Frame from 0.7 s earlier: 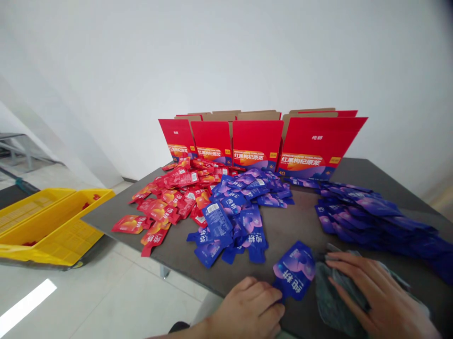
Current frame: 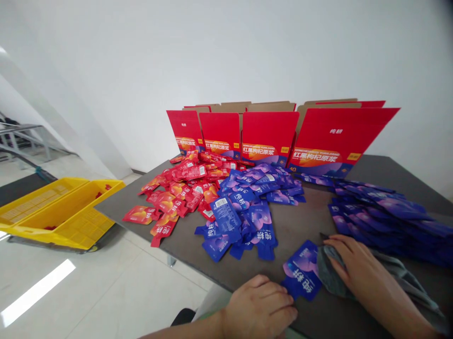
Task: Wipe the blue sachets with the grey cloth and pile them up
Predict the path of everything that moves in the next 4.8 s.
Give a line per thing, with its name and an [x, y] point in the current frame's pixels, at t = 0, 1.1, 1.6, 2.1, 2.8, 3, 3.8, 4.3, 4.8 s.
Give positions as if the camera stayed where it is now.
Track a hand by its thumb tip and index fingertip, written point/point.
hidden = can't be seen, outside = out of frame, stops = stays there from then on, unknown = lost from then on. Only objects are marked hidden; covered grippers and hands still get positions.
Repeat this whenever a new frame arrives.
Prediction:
grey cloth: [361, 275] [368, 281] [380, 287] [392, 293] [385, 293] [390, 293] [381, 290] [382, 283] [379, 295]
blue sachet: [303, 270] [302, 260] [323, 241] [375, 215] hidden hidden hidden hidden hidden
blue sachet: [261, 223] [261, 223] [261, 223] [262, 226] [264, 230] [265, 229] [302, 258] [307, 271] [306, 291]
left hand: [294, 331]/[294, 315] [314, 307]/[301, 281] [308, 249]/[303, 245] [364, 211]/[359, 213] [256, 228]/[272, 226] [261, 225]/[269, 224] [291, 318]/[292, 290] [290, 334]/[297, 310] [294, 335]/[308, 312]
right hand: [330, 257]/[324, 244] [306, 257]/[303, 244] unknown

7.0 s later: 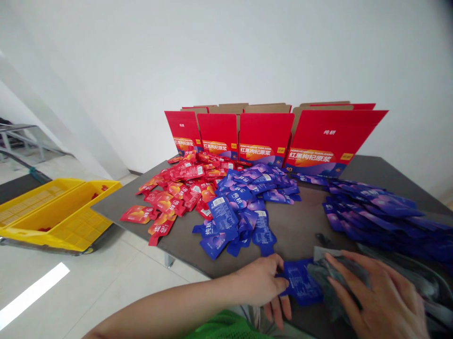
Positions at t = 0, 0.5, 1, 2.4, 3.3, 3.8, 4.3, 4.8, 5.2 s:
grey cloth: [375, 282] [372, 279] [387, 284] [374, 301] [385, 293] [383, 294] [390, 296] [386, 296] [390, 299]
blue sachet: [303, 281] [305, 281] [311, 281] [299, 275] [346, 221] hidden hidden hidden hidden
blue sachet: [263, 232] [263, 232] [263, 232] [263, 232] [263, 232] [263, 232] [263, 232] [284, 252] [298, 279]
left hand: [289, 289]/[288, 279] [282, 291]/[290, 278] [278, 284]/[280, 264] [274, 283]/[282, 269] [327, 226]/[321, 227] unknown
right hand: [333, 284]/[328, 257] [317, 283]/[314, 261] [342, 288]/[342, 270] [305, 291]/[293, 276] [339, 276]/[338, 264] stops

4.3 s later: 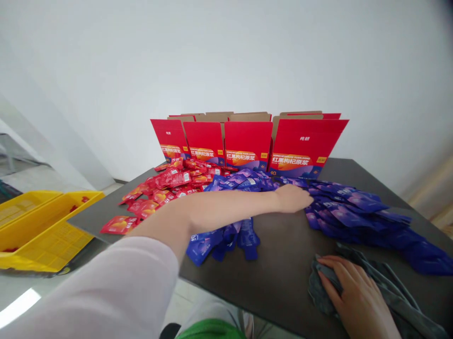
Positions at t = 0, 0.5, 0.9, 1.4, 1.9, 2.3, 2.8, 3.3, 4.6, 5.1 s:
grey cloth: [361, 287] [357, 287] [361, 290] [358, 286] [355, 285] [338, 287] [333, 284] [351, 281] [353, 282] [351, 278]
blue sachet: [248, 236] [265, 253] [277, 279] [285, 279] [285, 279] [274, 281] [275, 276] [282, 279] [285, 279] [282, 266]
left hand: [293, 209]/[293, 211] [266, 259]/[267, 255] [274, 294]/[280, 300] [264, 272]/[279, 284] [278, 301]/[282, 275] [270, 334]/[269, 321] [268, 332]/[271, 320] [267, 333]/[271, 320] [283, 301]/[267, 271] [284, 297]/[279, 293]
right hand: [319, 276]/[319, 262] [318, 278]/[318, 262] [319, 276]/[318, 263] [322, 281]/[320, 265] [319, 283]/[313, 264] [286, 294]/[278, 267] [291, 297]/[274, 285] [317, 281]/[305, 263] [315, 273]/[308, 256] [321, 273]/[320, 256]

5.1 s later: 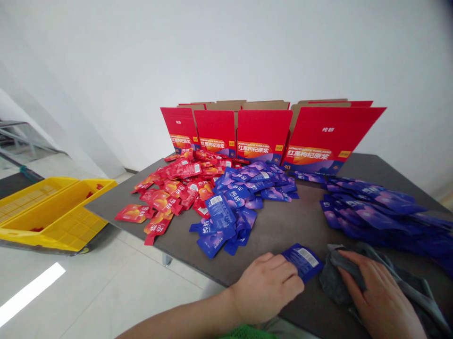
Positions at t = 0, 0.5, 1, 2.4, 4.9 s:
grey cloth: [375, 282] [351, 288] [359, 284] [371, 281] [369, 277]
blue sachet: [301, 265] [290, 263] [292, 270] [300, 262] hidden
left hand: [300, 295]/[294, 290] [282, 316]/[281, 309] [285, 318]/[278, 310] [291, 286]/[287, 252] [323, 249]/[314, 234]
right hand: [340, 274]/[339, 256] [297, 277]/[281, 270] [314, 274]/[304, 262] [352, 280]/[353, 258] [361, 276]/[360, 256]

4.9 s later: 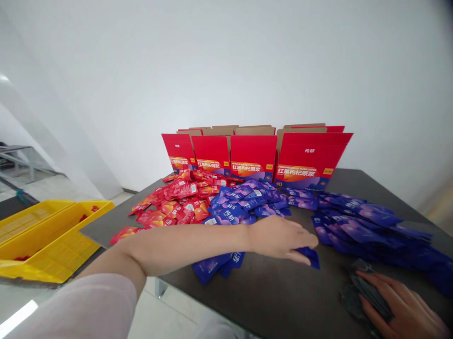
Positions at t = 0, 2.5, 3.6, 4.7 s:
grey cloth: [368, 297] [371, 297] [354, 296] [342, 298]
blue sachet: [307, 254] [298, 284] [300, 282] [296, 277]
left hand: [313, 267]/[304, 251] [286, 307]/[280, 291] [287, 322]/[287, 288] [279, 286]/[288, 284]
right hand: [360, 297]/[357, 273] [365, 297]/[356, 275] [346, 295]/[335, 275] [331, 304]/[316, 275]

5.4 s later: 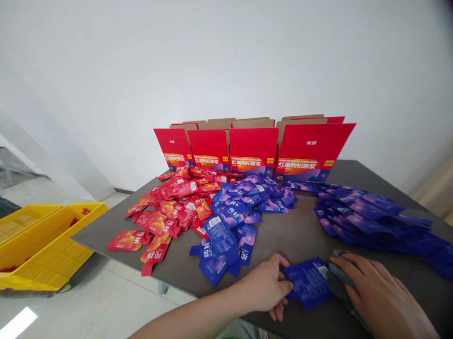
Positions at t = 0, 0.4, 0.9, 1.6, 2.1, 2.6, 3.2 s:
grey cloth: [350, 287] [357, 289] [357, 291] [368, 274] [369, 281] stops
blue sachet: [309, 282] [308, 282] [303, 285] [325, 284] [370, 193] hidden hidden
left hand: [292, 291]/[290, 272] [289, 292]/[291, 276] [287, 293]/[291, 276] [309, 282]/[303, 266] [360, 182]/[368, 197] unknown
right hand: [345, 282]/[328, 261] [347, 285]/[322, 263] [328, 289]/[300, 272] [353, 280]/[333, 258] [355, 280]/[335, 258] [357, 281]/[336, 258] [353, 281]/[336, 258]

